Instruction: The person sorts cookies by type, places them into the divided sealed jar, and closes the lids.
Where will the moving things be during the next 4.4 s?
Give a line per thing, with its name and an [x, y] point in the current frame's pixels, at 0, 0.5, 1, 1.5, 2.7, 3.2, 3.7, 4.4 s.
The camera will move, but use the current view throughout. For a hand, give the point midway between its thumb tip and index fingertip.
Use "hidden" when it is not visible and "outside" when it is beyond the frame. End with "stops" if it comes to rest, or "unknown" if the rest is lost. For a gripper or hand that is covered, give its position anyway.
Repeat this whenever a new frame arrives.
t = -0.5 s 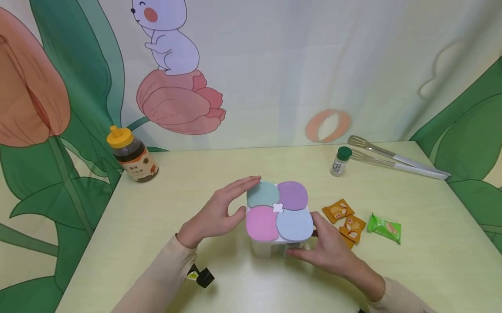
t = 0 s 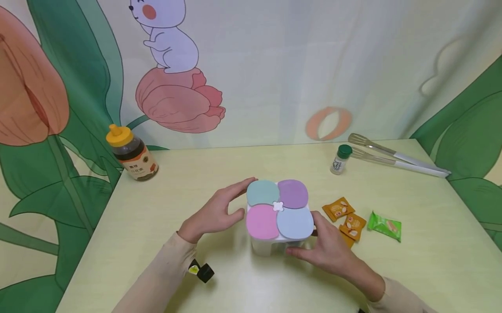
pink flip lid: [263, 222] [263, 222] [262, 222] [263, 222] [276, 225] [278, 226] [280, 227] [286, 226]
left hand: [251, 190] [260, 196] [260, 200] [259, 202] [258, 211] [254, 214] [253, 216] [254, 220]
right hand: [290, 226] [290, 227] [289, 227] [290, 227] [295, 219] [295, 213] [296, 210] [297, 208]

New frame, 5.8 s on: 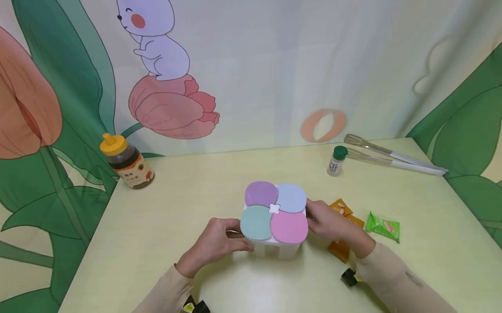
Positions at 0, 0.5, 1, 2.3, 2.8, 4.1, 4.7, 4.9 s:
left hand: [253, 236] [253, 238] [254, 238] [271, 227] [284, 230] stops
right hand: [291, 205] [290, 204] [290, 203] [310, 201] [318, 199] [323, 203] [322, 209] [322, 209]

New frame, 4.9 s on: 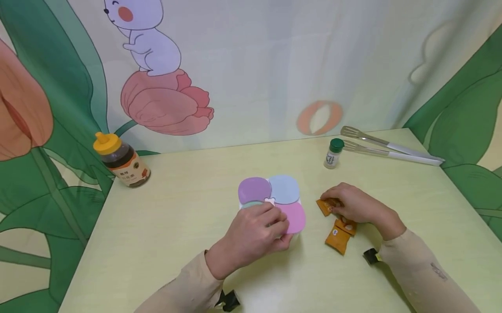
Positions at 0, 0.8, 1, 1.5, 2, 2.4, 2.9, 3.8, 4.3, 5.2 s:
pink flip lid: [289, 217] [285, 211] [285, 209] [282, 205] [281, 200] [278, 196] stops
orange cookie packet: [329, 205] [331, 206] [333, 206] [335, 203] [330, 204] [327, 200] [326, 201] [313, 202] [295, 208] [290, 212]
orange cookie packet: [346, 225] [347, 229] [351, 230] [355, 229] stops
left hand: [285, 224] [277, 216] [277, 214] [274, 211] [272, 206] [269, 202] stops
right hand: [320, 201] [321, 202] [325, 204] [326, 203] [322, 199] [323, 195] [324, 197] [314, 198] [294, 204] [289, 208]

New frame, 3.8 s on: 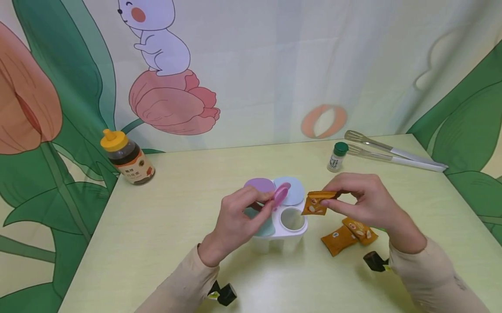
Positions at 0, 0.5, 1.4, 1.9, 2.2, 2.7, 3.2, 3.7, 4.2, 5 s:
orange cookie packet: [318, 203] [300, 208] [295, 213] [291, 221] [291, 223] stops
right hand: [318, 199] [299, 205] [293, 209] [294, 213] [293, 219] [297, 215] [308, 209] [316, 213] [319, 224] [323, 231]

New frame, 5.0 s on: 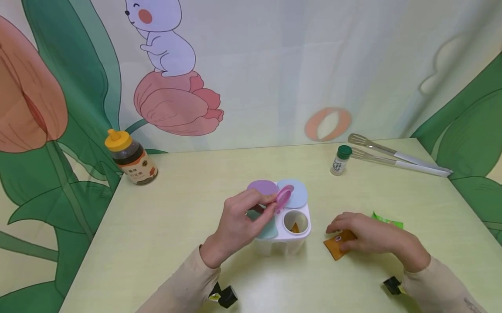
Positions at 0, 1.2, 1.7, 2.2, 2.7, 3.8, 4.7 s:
orange cookie packet: [340, 244] [341, 238] [341, 228] [338, 222] [338, 218] [329, 207] [309, 210]
right hand: [326, 234] [330, 234] [328, 223] [331, 214] [334, 210] [327, 200] [307, 204]

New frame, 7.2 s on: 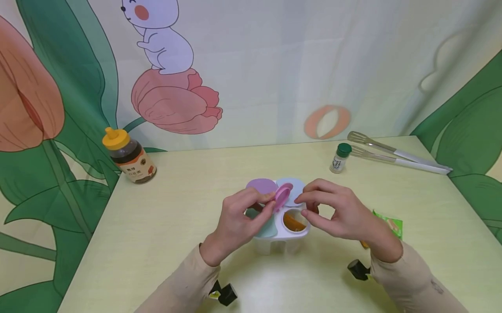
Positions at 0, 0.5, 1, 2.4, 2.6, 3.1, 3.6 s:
right hand: [296, 205] [295, 216] [294, 220] [324, 205] [328, 205] [334, 206] [338, 212]

